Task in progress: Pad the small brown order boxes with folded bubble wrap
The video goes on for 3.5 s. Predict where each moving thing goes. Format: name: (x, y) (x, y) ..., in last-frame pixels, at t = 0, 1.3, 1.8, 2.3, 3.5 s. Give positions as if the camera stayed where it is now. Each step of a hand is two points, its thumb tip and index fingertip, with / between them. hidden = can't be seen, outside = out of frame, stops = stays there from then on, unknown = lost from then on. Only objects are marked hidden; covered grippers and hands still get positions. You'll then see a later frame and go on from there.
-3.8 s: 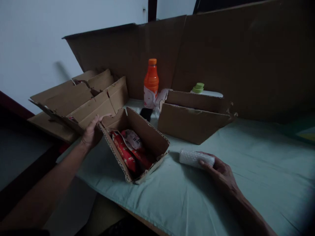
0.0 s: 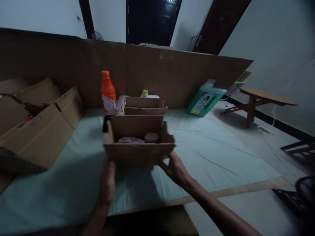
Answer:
small brown box with red packets: (139, 141) (242, 130) (232, 123) (225, 118) (224, 117)
small brown box with purple-edged tissue packs: (144, 107) (144, 107) (144, 107) (144, 107) (145, 116)
left hand: (112, 162)/(112, 151) (179, 153)/(175, 144) (177, 155)/(177, 147) (177, 155)/(176, 148) (130, 125)/(125, 116)
right hand: (159, 159)/(158, 152) (230, 144)/(260, 138) unknown

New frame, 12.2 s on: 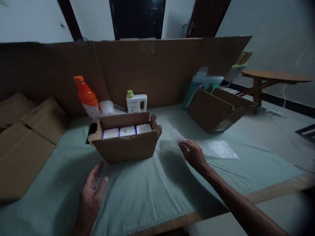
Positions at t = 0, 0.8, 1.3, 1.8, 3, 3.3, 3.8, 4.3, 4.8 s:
long bubble wrap strip: (207, 146) (150, 192) (149, 191) (156, 190) (129, 191) (130, 186) (136, 187) stops
left hand: (108, 173)/(103, 163) (108, 192)/(110, 179) (111, 193)/(110, 180) (113, 185)/(108, 169) (112, 186)/(115, 173) (132, 192)/(135, 178) (137, 198)/(137, 180) stops
right hand: (178, 144)/(175, 146) (127, 203)/(121, 193) (191, 174)/(191, 168) (195, 168)/(198, 155) (143, 187)/(139, 185) (143, 187)/(139, 188) (146, 198)/(143, 175) (155, 175)/(158, 174) (149, 176)/(152, 174)

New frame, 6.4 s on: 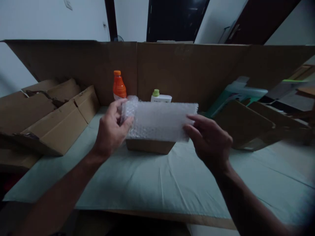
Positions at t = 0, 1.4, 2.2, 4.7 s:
small brown box with purple-edged tissue packs: (150, 143) (150, 143) (173, 157) hidden
long bubble wrap strip: (158, 121) (152, 122) (170, 155) hidden
left hand: (133, 118)/(124, 100) (136, 107)/(138, 107) (148, 164)/(142, 144) (116, 171)/(124, 160)
right hand: (185, 126)/(182, 118) (178, 112)/(174, 114) (193, 179)/(196, 166) (135, 149)/(132, 147)

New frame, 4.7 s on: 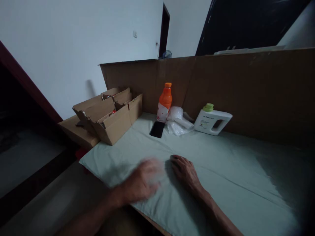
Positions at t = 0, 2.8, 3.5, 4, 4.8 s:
small brown box with clear snack bag: (113, 125) (194, 164) (191, 165) (176, 157) (185, 165)
bubble wrap sheet: hidden hidden (238, 131) (258, 188) (263, 171)
left hand: (158, 182)/(167, 173) (168, 169)/(164, 157) (167, 168)/(162, 158) (167, 167)/(160, 155) (160, 165)/(156, 159)
right hand: (173, 165)/(169, 162) (201, 136)/(197, 134) (247, 140)/(250, 136) (291, 202)/(284, 197) (224, 172)/(214, 167)

